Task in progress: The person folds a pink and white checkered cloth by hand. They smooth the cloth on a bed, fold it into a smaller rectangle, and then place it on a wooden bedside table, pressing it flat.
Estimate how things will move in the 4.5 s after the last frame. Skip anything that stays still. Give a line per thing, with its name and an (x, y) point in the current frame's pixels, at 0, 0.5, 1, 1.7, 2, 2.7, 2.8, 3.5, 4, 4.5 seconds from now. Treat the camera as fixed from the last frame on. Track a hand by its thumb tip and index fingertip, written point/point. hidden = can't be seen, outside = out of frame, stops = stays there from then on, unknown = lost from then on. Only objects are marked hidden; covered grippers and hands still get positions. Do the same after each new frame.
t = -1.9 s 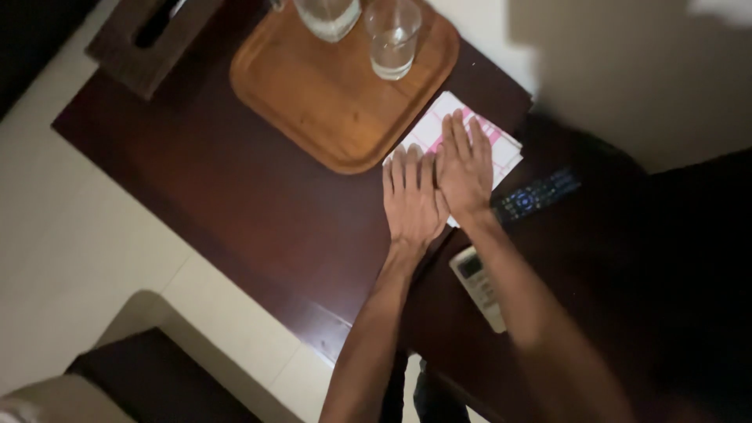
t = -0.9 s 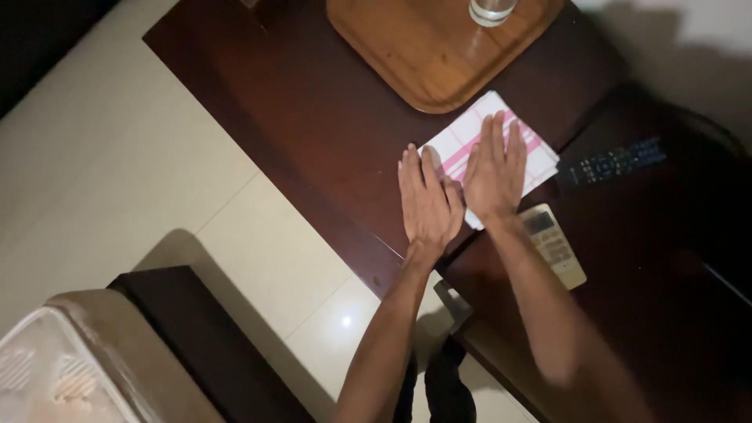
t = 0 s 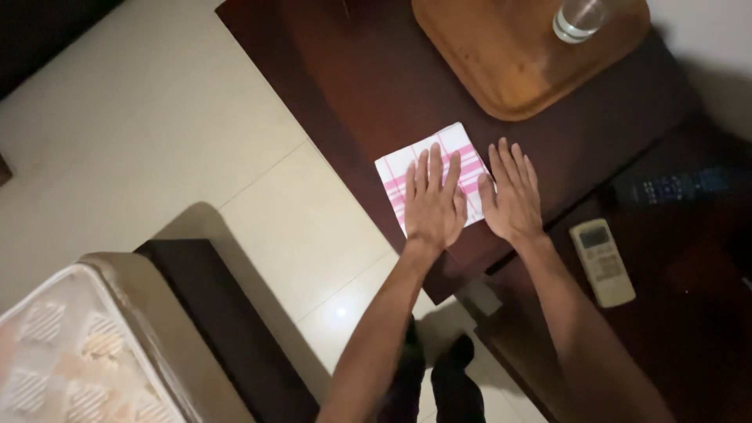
pink and white checkered cloth: (434, 182) (431, 168) (416, 158) (441, 186) (428, 177) (428, 169) (433, 178) (410, 168) (401, 160) (372, 125)
left hand: (460, 186)/(454, 148) (465, 167)/(448, 132) (448, 153)/(432, 118) (481, 191)/(460, 149) (470, 175)/(443, 134) (469, 170)/(441, 130) (473, 177)/(448, 137) (451, 160)/(419, 123) (437, 151)/(406, 116) (405, 117)/(376, 84)
right hand: (487, 175)/(496, 143) (480, 177)/(493, 145) (480, 179)/(492, 147) (487, 177)/(492, 148) (484, 179)/(484, 149) (480, 178)/(488, 147) (480, 180)/(487, 149) (482, 187)/(487, 156) (469, 194)/(484, 157) (441, 154)/(444, 123)

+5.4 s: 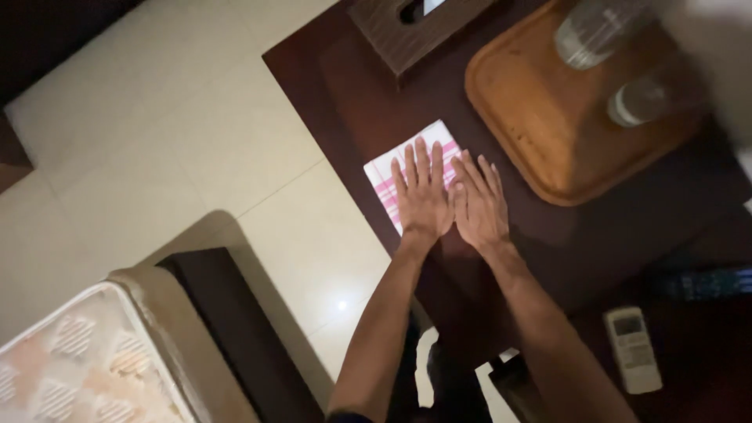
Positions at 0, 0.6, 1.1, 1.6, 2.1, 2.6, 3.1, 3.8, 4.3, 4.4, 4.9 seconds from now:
pink and white checkered cloth: (421, 179) (445, 235) (455, 267) (449, 268) (411, 234) (369, 162) (362, 154) (397, 218) (362, 283) (360, 289) (334, 235)
left hand: (460, 178)/(437, 139) (463, 246)/(447, 211) (478, 313)/(448, 248) (450, 295)/(442, 258) (407, 256)/(402, 221) (374, 186)/(360, 156) (372, 179)/(358, 147) (385, 238)/(393, 205) (346, 315)/(343, 283) (339, 307)/(344, 289) (325, 260)/(317, 240)
right hand: (460, 184)/(459, 156) (476, 248)/(487, 217) (485, 284)/(466, 248) (464, 281)/(456, 247) (415, 250)/(416, 213) (375, 174)/(372, 141) (372, 165)/(364, 133) (406, 228)/(408, 194) (367, 307)/(367, 268) (367, 309)/(368, 270) (329, 235)/(331, 198)

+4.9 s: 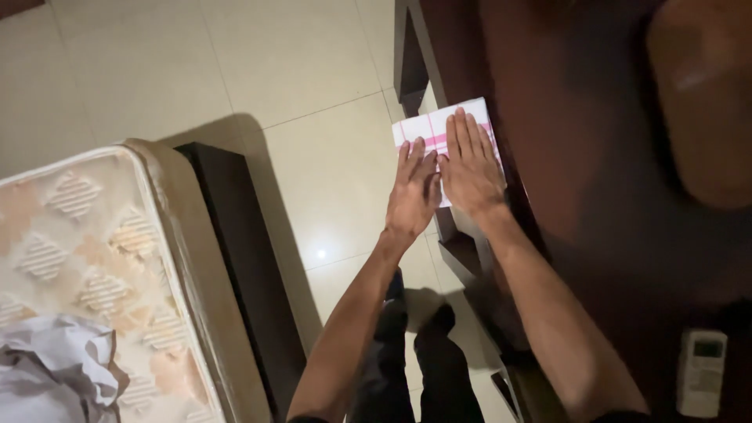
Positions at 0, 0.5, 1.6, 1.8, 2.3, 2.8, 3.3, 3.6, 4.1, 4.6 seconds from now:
pink and white checkered cloth: (449, 154) (434, 72) (448, 6) (444, 9) (444, 30) (456, 53) (461, 101) (463, 130) (479, 175) (501, 227)
left hand: (433, 176)/(433, 153) (430, 120)/(425, 70) (431, 40)/outside (429, 42)/(440, 3) (433, 61)/(443, 31) (444, 74)/(455, 47) (446, 123)/(458, 91) (450, 155)/(465, 122) (466, 203)/(477, 166) (489, 252)/(504, 217)
right hand: (440, 154)/(455, 117) (432, 69)/(442, 34) (445, 1)/outside (442, 3)/outside (442, 26)/outside (454, 52)/(477, 20) (459, 98)/(475, 67) (464, 132)/(476, 97) (478, 180)/(491, 143) (502, 232)/(514, 195)

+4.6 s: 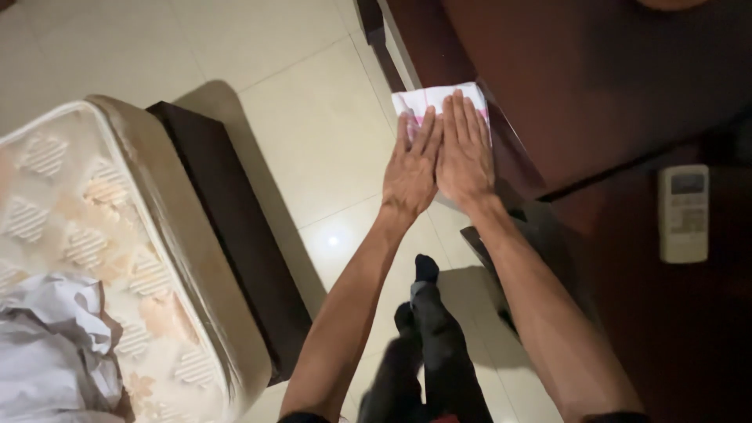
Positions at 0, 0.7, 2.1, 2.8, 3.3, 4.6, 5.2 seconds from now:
pink and white checkered cloth: (443, 135) (469, 212) (512, 294) (681, 300) (681, 332) (665, 364) (665, 364)
cream air conditioner remote: (684, 214) (684, 214) (684, 214) (684, 214) (684, 214) (716, 252) outside
left hand: (434, 163)/(444, 123) (460, 227)/(470, 183) (497, 308)/(512, 275) (681, 319)/(669, 280) (664, 331)/(664, 288) (687, 274)/(658, 240) (699, 228)/(691, 177)
right hand: (446, 142)/(452, 100) (469, 211)/(484, 168) (509, 299)/(532, 255) (685, 301)/(704, 263) (663, 342)/(687, 307) (675, 289)/(731, 246) (688, 225)/(733, 191)

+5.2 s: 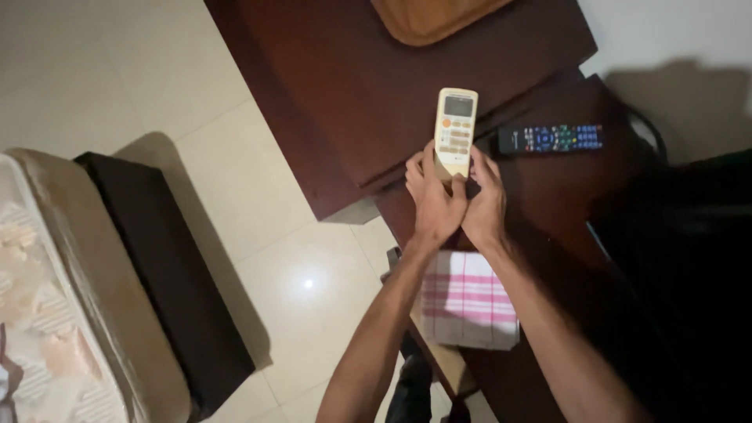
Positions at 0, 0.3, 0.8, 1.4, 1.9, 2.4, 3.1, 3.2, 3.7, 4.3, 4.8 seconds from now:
pink and white checkered cloth: (470, 300) (470, 300) (470, 300) (466, 288) (453, 275) (415, 217) (420, 192) (429, 199) (481, 211) (498, 184) (479, 164)
cream air conditioner remote: (455, 133) (446, 105) (450, 53) stops
left hand: (457, 181)/(435, 142) (445, 146)/(423, 107) (447, 143)/(426, 98) (445, 264)/(445, 223) (444, 257)/(432, 223) (416, 201)/(395, 173) (433, 186)/(416, 154) (439, 195)/(421, 161) (473, 218)/(464, 181) (484, 198)/(480, 158) (489, 145)/(492, 113)
right hand: (455, 181)/(468, 147) (451, 144)/(458, 110) (443, 192)/(487, 146) (468, 237)/(489, 207) (457, 251)/(462, 219) (423, 197)/(419, 175) (435, 177)/(430, 151) (442, 184)/(439, 159) (486, 200)/(486, 171) (501, 181)/(503, 151) (521, 163)/(539, 107)

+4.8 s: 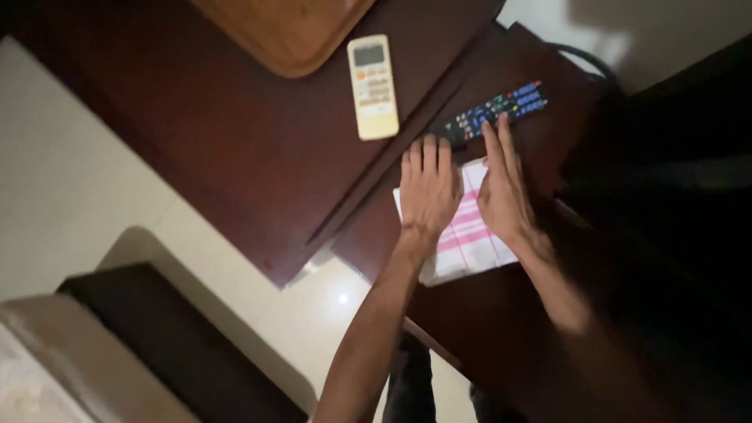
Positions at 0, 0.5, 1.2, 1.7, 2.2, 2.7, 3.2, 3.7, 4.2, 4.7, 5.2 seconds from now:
pink and white checkered cloth: (458, 222) (458, 222) (458, 222) (458, 222) (440, 226) (469, 175) (523, 112) (514, 130) (487, 182) (490, 172) (473, 211)
black TV remote: (491, 115) (489, 97) (451, 64) (448, 60) (433, 36) stops
left hand: (452, 173)/(442, 141) (454, 140)/(455, 94) (454, 140)/(447, 91) (454, 142)/(442, 88) (448, 221)/(430, 169) (466, 191)/(459, 154) (513, 129)/(519, 91) (504, 141)/(515, 97) (475, 180)/(487, 141) (482, 178)/(504, 140) (464, 205)/(474, 167)
right hand: (491, 182)/(488, 124) (468, 135)/(461, 85) (466, 98)/(435, 80) (480, 102)/(430, 63) (459, 194)/(448, 149) (468, 193)/(486, 156) (511, 129)/(547, 94) (502, 142)/(537, 106) (477, 185)/(507, 150) (483, 178)/(520, 151) (466, 209)/(497, 176)

